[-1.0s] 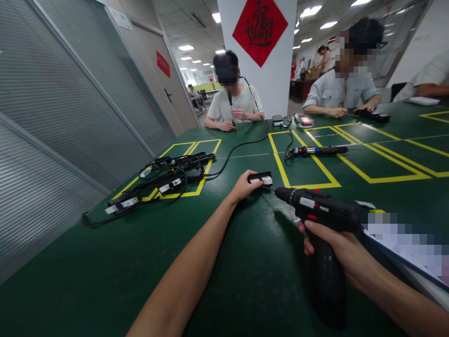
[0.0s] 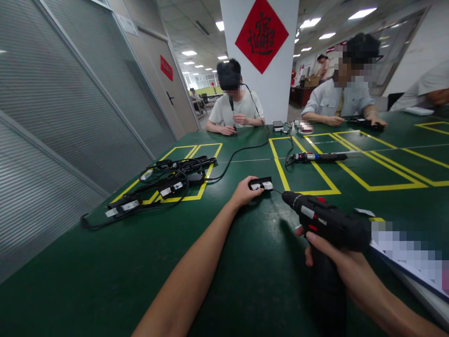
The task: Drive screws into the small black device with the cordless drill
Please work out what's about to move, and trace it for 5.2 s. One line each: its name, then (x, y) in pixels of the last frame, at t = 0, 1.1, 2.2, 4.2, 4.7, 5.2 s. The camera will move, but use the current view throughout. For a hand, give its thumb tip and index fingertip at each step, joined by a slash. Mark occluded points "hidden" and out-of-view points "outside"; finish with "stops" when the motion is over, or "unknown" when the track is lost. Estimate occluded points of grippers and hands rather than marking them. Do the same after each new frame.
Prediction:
black cordless drill: (324, 229) (281, 233) (286, 241) stops
left hand: (263, 190)/(260, 181) (263, 192)/(261, 181) (264, 196)/(267, 188) (192, 216)/(193, 210) unknown
right hand: (312, 232)/(302, 234) (279, 246)/(287, 218) unknown

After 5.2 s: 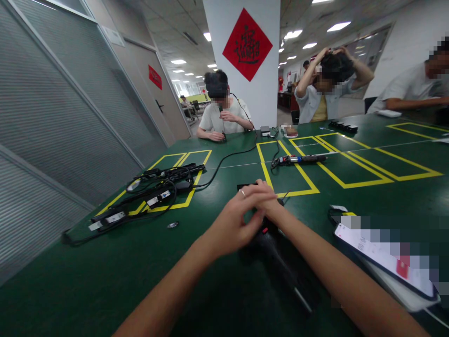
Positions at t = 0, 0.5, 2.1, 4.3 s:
small black device housing: (243, 187) (241, 193) (117, 281) (126, 268)
white device insert: (244, 193) (242, 193) (254, 181) (120, 264)
left hand: (246, 276)/(254, 256) (245, 199)/(244, 188) (110, 283)/(87, 273) (127, 271)/(116, 263)
right hand: (252, 193)/(252, 187) (247, 195)/(247, 187) (254, 187)/(256, 180) (204, 246)/(202, 238)

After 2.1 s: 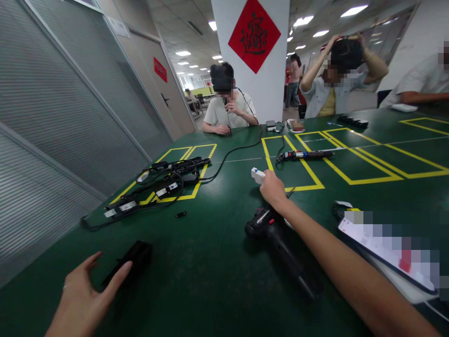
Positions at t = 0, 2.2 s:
small black device housing: (130, 262) (139, 252)
white device insert: (258, 175) (133, 247)
left hand: (125, 264)/(104, 254) (140, 254)/(129, 247)
right hand: (259, 180)/(260, 174) (209, 235)/(208, 228)

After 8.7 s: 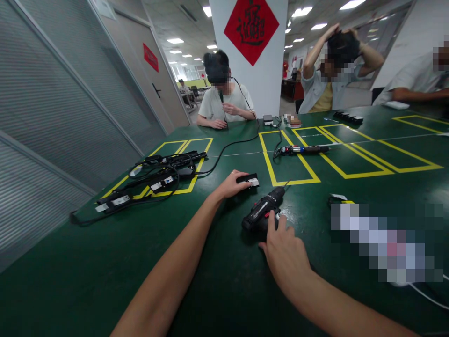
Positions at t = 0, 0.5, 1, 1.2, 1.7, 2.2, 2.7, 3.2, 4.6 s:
black cordless drill: (267, 213) (296, 205) (315, 190) (315, 200) (312, 210) (308, 212) (308, 213) (309, 216) (311, 217)
right hand: (267, 240)/(270, 212) (287, 213)/(290, 190) (305, 197)/(291, 192) (306, 201)/(292, 199) (302, 213)/(291, 215) (297, 216)/(285, 218) (296, 217)/(285, 217) (296, 219)/(286, 221) (297, 220)/(288, 222)

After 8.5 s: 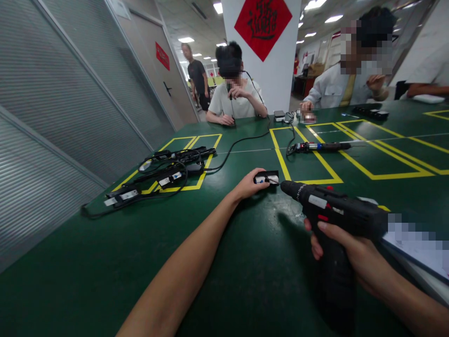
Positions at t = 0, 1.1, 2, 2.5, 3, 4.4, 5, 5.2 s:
black cordless drill: (333, 220) (333, 222) (336, 222) (335, 220) (311, 213) (321, 213) stops
right hand: (320, 223)/(311, 227) (322, 226)/(309, 228) (323, 226)/(311, 226) (320, 225)/(312, 225) (295, 218)/(295, 229) (307, 217)/(301, 224) stops

